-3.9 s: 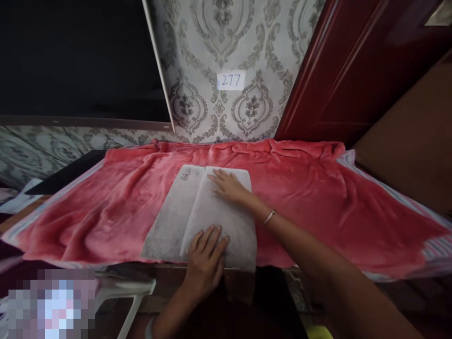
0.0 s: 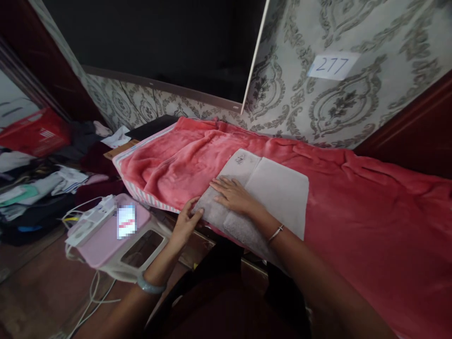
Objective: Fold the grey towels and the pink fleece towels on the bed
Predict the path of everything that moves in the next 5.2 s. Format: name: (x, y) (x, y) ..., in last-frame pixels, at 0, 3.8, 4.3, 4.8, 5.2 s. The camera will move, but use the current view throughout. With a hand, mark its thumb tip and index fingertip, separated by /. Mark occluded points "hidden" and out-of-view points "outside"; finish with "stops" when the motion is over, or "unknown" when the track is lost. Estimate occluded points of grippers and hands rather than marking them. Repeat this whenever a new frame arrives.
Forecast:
grey towel: (256, 200) (295, 215) (295, 215) (291, 211) (292, 209)
left hand: (207, 208)/(201, 199) (252, 173)/(246, 172) (249, 166)/(245, 168) (254, 159)/(252, 152) (282, 176)/(276, 164)
right hand: (213, 197)/(209, 184) (338, 220)/(336, 213) unknown

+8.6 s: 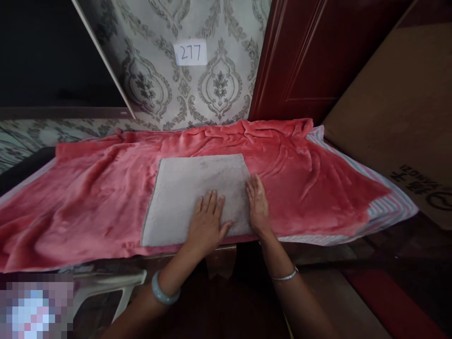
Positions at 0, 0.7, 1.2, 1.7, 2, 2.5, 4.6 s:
grey towel: (200, 198) (200, 198) (200, 198) (200, 198) (200, 198) (200, 198) (208, 207)
left hand: (230, 221)/(224, 198) (235, 192)/(241, 180) (252, 189)/(249, 175) (250, 182)/(249, 172) (246, 187)/(245, 174) (179, 194)/(178, 181) (164, 212)/(158, 198)
right hand: (259, 190)/(256, 174) (247, 211)/(245, 196) (244, 220)/(248, 199) (247, 226)/(249, 205) (247, 227)/(249, 207) (249, 228)/(247, 209) (254, 211)/(253, 201)

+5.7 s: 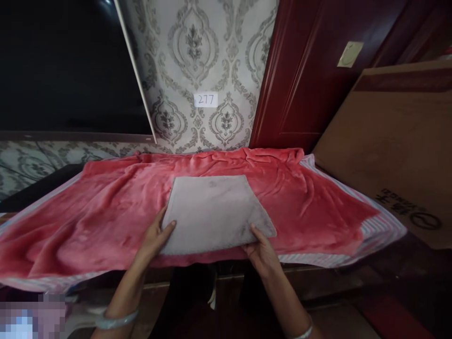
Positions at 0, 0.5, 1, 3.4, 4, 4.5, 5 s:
grey towel: (213, 213) (218, 222) (237, 241) hidden hidden hidden hidden
left hand: (176, 218)/(168, 206) (186, 231)/(174, 214) (194, 208)/(193, 201) outside outside outside outside
right hand: (249, 224)/(250, 217) (238, 234)/(239, 227) (272, 243)/(269, 242) unknown

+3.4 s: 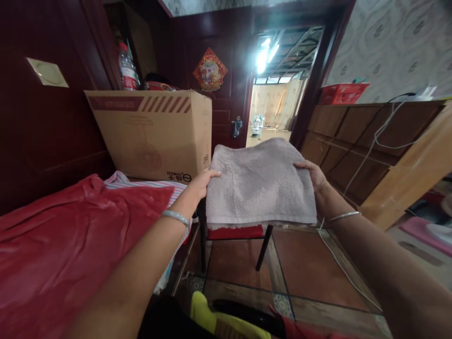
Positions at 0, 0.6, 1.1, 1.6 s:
grey towel: (260, 186) (256, 192) (253, 193) (253, 195)
left hand: (223, 174)/(223, 165) (217, 177)/(217, 172) (217, 176)/(215, 167) (216, 180)/(215, 171)
right hand: (293, 164)/(278, 166) (284, 167)/(275, 168) stops

